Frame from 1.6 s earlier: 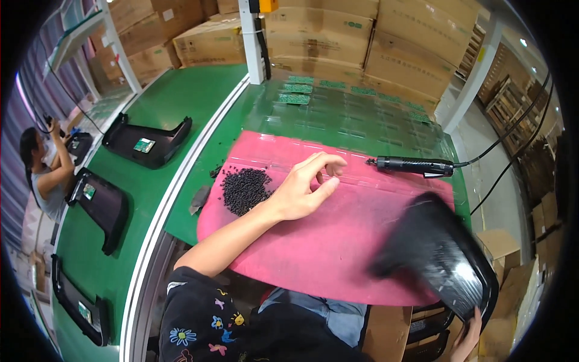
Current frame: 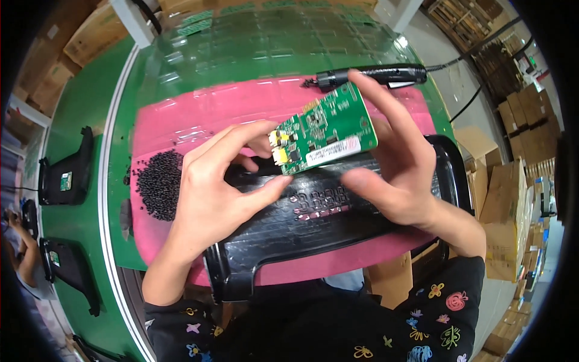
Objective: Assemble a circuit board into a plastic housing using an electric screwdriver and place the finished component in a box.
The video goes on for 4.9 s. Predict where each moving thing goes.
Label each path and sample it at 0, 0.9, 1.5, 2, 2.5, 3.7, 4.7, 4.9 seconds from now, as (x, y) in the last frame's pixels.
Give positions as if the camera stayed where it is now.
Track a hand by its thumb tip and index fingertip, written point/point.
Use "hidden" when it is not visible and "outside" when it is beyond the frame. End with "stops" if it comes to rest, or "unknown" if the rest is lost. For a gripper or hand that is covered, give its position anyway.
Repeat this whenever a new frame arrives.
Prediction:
green circuit board: (323, 131) (318, 204) (323, 202) (314, 202) (301, 198) (301, 198) (324, 201) (325, 201)
black electric screwdriver: (373, 76) (373, 76) (371, 76) (428, 85) (529, 180) (415, 221) (433, 156) (430, 154)
left hand: (278, 178)/(272, 119) (280, 229)/(285, 191) (291, 223)/(286, 183) (285, 192)/(292, 175) (293, 231)/(292, 221) (303, 218)/(295, 206) (289, 220)/(290, 212) (288, 220)/(289, 212)
right hand: (345, 177)/(356, 76) (352, 216)/(351, 180) (356, 74)/(365, 64) (387, 84)/(356, 69) (519, 216)/(417, 177) (511, 275)/(491, 209) (491, 156)/(432, 132) (485, 155)/(427, 133)

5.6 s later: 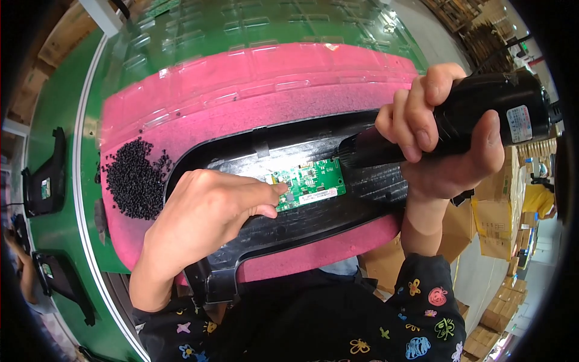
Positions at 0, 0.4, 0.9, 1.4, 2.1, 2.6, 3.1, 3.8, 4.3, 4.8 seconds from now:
black electric screwdriver: (448, 125) (444, 126) (434, 111) (419, 196) (366, 148) (381, 127) (383, 120) (395, 206) (367, 217) (358, 251)
left hand: (262, 208)/(263, 201) (258, 207)/(264, 200) (267, 203)/(279, 187) (273, 193)/(284, 191) (255, 178)/(258, 161) (251, 168)/(250, 160) (259, 178)/(259, 167) (275, 197)/(274, 188) (253, 160)/(258, 153) (274, 201)/(269, 183)
right hand: (505, 122)/(432, 91) (506, 125)/(428, 93) (466, 125)/(385, 92) (551, 236)/(520, 164) unknown

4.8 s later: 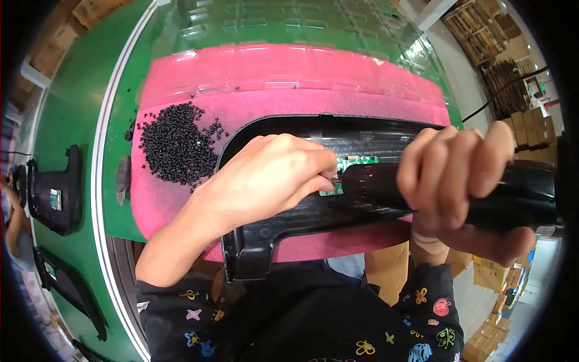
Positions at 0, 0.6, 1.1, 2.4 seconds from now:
black plastic housing: (339, 205) (339, 205) (350, 209) (344, 206)
green circuit board: (346, 164) (346, 164) (346, 164) (344, 186)
black electric screwdriver: (443, 190) (478, 181) (483, 195) (418, 77)
left hand: (320, 187)/(318, 169) (321, 172)/(319, 159) (294, 141)/(295, 133) (289, 147)/(275, 141)
right hand: (519, 262)/(480, 174) (520, 211)/(474, 159) (506, 226)/(467, 169) (463, 96)/(446, 86)

